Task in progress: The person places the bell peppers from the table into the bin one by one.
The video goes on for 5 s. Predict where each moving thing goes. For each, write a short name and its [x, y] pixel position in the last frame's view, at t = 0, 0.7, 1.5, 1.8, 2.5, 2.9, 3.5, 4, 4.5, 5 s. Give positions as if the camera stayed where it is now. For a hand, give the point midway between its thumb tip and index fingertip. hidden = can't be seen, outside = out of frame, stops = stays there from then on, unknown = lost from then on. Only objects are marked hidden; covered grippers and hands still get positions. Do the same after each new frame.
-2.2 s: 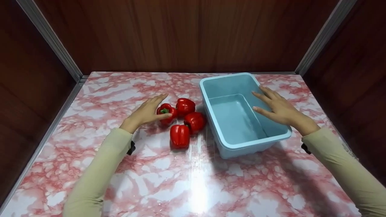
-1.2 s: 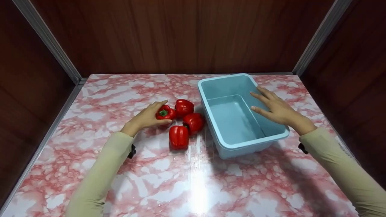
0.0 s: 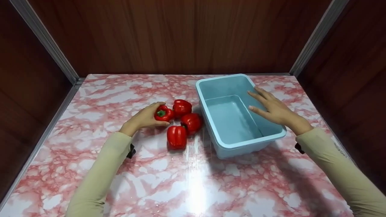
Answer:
red bell pepper: [163, 115] [164, 113] [163, 111] [163, 110] [164, 106] [165, 106] [167, 105] [169, 104] [171, 103] [173, 103]
left hand: [170, 111] [171, 110] [170, 107] [171, 107] [172, 103] [173, 102] [175, 101] [176, 100] [179, 98] [180, 98]

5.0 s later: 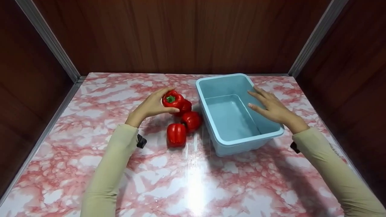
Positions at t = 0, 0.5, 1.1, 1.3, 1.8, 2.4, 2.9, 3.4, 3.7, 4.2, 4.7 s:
red bell pepper: [173, 101] [174, 101] [176, 100] [177, 100] [178, 99] [179, 98] [181, 97] [182, 96] [183, 95] [183, 94] [184, 92]
left hand: [180, 96] [181, 97] [183, 95] [184, 95] [184, 94] [186, 94] [188, 93] [189, 92] [190, 91] [191, 90] [192, 89]

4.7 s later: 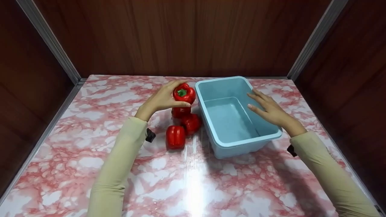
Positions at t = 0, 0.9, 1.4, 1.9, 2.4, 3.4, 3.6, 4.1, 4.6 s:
red bell pepper: [184, 95] [188, 91] [188, 89] [190, 89] [191, 88] [194, 87] [194, 87] [195, 86] [197, 87]
left hand: [191, 91] [195, 88] [195, 86] [197, 85] [198, 85] [201, 83] [202, 84] [203, 83] [205, 84]

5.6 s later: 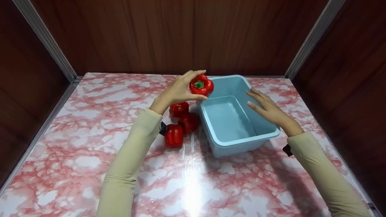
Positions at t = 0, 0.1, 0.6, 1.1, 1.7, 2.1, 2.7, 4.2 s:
red bell pepper: [201, 86] [201, 86] [203, 86] [204, 87] [205, 88] [205, 88] [208, 88] [214, 92]
left hand: [209, 83] [209, 83] [211, 83] [212, 83] [214, 84] [214, 85] [216, 85] [222, 89]

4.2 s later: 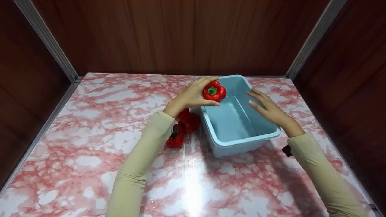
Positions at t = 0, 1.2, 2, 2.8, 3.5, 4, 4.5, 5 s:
red bell pepper: [214, 92] [217, 95] [217, 97] [215, 109] stops
left hand: [222, 89] [224, 93] [224, 94] [224, 89] [222, 90] [219, 90] [217, 90] [214, 90]

